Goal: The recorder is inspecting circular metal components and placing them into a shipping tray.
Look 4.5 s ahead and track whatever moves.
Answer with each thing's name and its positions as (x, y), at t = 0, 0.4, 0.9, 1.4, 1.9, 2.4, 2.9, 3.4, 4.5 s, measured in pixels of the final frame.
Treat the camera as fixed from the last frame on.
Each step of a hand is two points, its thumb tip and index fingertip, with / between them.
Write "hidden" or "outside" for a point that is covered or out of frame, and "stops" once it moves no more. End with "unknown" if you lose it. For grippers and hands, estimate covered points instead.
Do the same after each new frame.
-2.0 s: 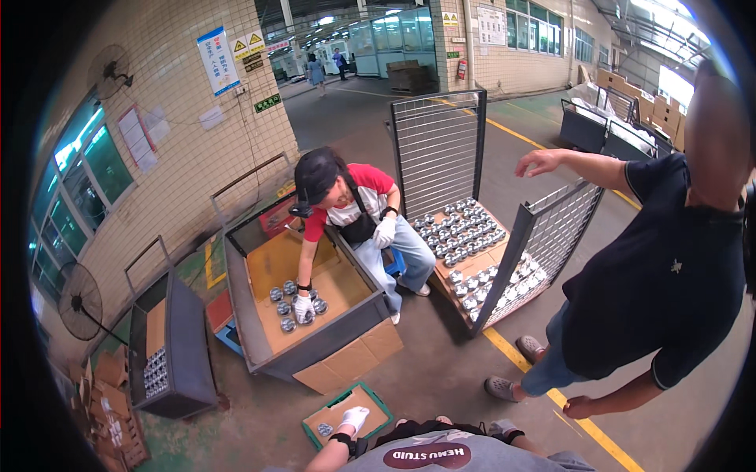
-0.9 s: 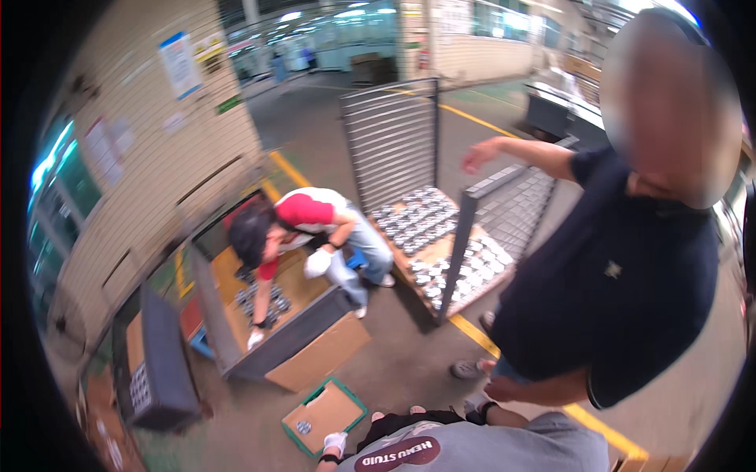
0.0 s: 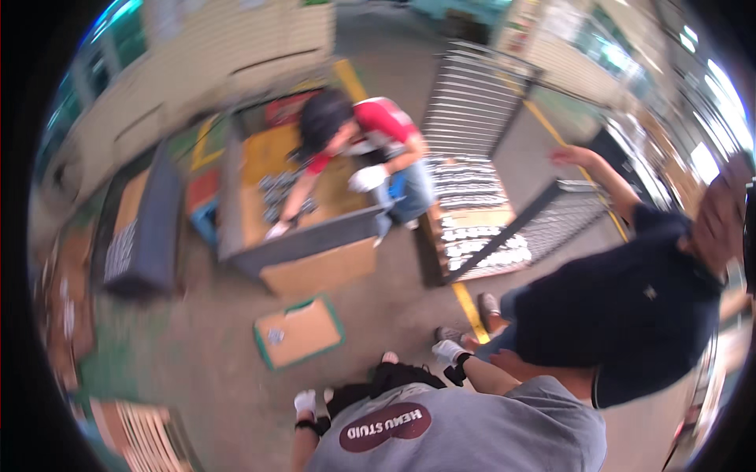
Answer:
left hand: (314, 397)/(314, 396) (293, 446)/(295, 449) (261, 427)/(258, 426) (240, 371)/(240, 375) (227, 431)/(226, 431) (189, 416)/(191, 419) (167, 305)/(169, 306) (222, 205)/(226, 204) (167, 246)/(165, 249)
right hand: (438, 357)/(439, 354) (377, 370)/(382, 370) (374, 360)/(375, 359) (390, 321)/(391, 321) (235, 343)/(241, 342) (243, 333)/(249, 329) (253, 322)/(258, 322) (254, 343)/(257, 345) (227, 292)/(227, 296)

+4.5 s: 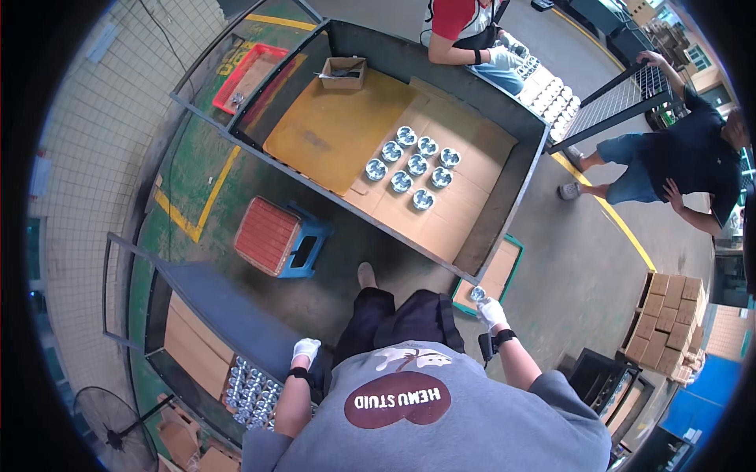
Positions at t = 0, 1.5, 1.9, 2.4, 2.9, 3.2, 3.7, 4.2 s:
shiny metal piston: (417, 164) (417, 164) (417, 164) (417, 164) (409, 174) (394, 176) (324, 183) (313, 361)
shiny metal piston: (402, 182) (402, 182) (402, 182) (402, 182) (392, 193) (391, 203) (349, 207) (341, 345)
shiny metal piston: (441, 177) (441, 177) (441, 177) (441, 177) (434, 189) (443, 199) (451, 214) (399, 235)
shiny metal piston: (423, 199) (423, 199) (423, 199) (423, 199) (413, 208) (420, 213) (433, 240) (410, 265)
left hand: (317, 344)/(313, 349) (375, 187)/(374, 185) (368, 189)/(367, 188) (391, 183)/(395, 184) (399, 191)/(407, 183) (391, 200)/(393, 188) (341, 198)/(334, 194) (331, 346)/(327, 350)
right hand: (476, 302)/(474, 304) (444, 214)/(447, 207) (446, 220)/(448, 212) (427, 201)/(428, 188) (418, 195)/(421, 196) (426, 200)/(428, 202) (439, 228)/(439, 226) (403, 251)/(399, 248)

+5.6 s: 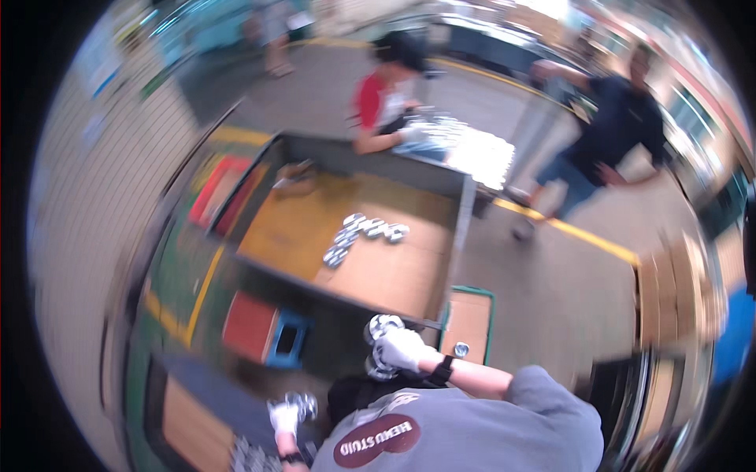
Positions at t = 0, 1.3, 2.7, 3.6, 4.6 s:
shiny metal piston: (283, 407) outside hidden hidden hidden
shiny metal piston: (304, 407) (243, 463) hidden hidden hidden
shiny metal piston: (384, 330) (183, 406) hidden hidden hidden
shiny metal piston: (380, 363) (195, 410) hidden hidden hidden
left hand: (295, 405)/(293, 409) (239, 471)/outside (248, 450)/(253, 450) (280, 357)/(276, 355) (286, 285)/(285, 284)
right hand: (385, 352)/(383, 351) (189, 407)/(194, 410) (189, 416)/(191, 417) (433, 427)/(438, 426) (422, 359)/(423, 358)

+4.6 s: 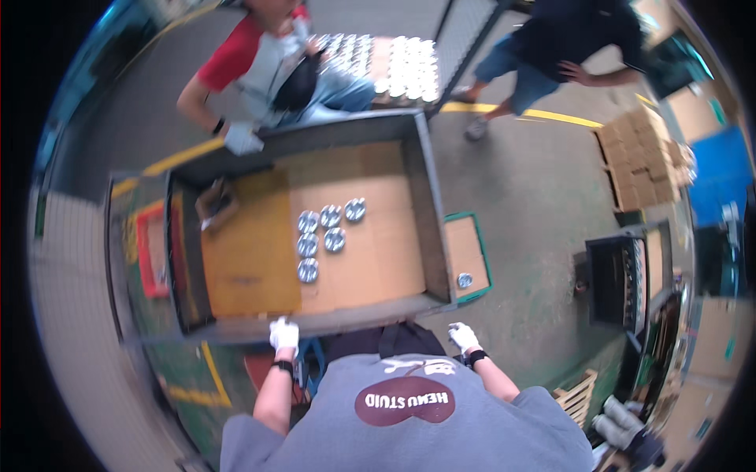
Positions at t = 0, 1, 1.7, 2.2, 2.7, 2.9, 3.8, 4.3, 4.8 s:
left hand: (289, 326)/(287, 324) (301, 321)/(296, 315) (302, 337)/(299, 331) (300, 329)/(294, 323) (295, 320)/(295, 319) (293, 317)/(292, 316) (304, 336)/(302, 338) (329, 345)/(327, 348) (334, 352)/(331, 352)
right hand: (450, 330)/(449, 326) (453, 322)/(450, 319) (450, 319)/(448, 317) (444, 305)/(441, 302) (435, 312)/(435, 310) (438, 320)/(436, 319) (448, 323)/(446, 320) (462, 337)/(459, 336) (466, 350)/(465, 348)

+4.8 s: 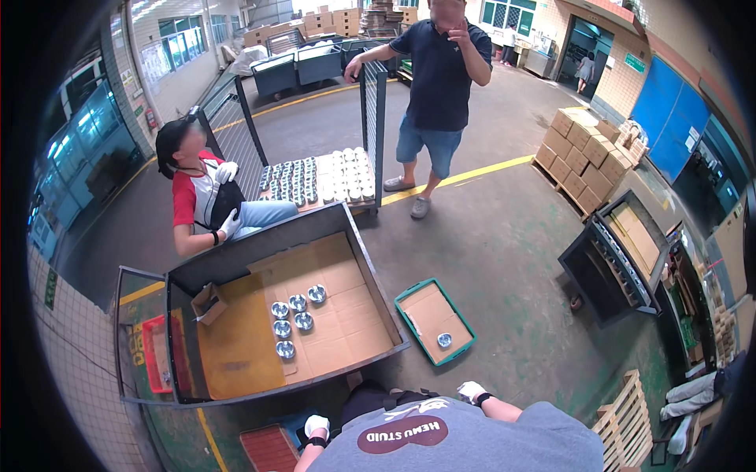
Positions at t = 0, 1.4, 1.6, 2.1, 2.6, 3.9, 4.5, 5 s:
right hand: (456, 393)/(457, 393) (447, 386)/(446, 387) stops

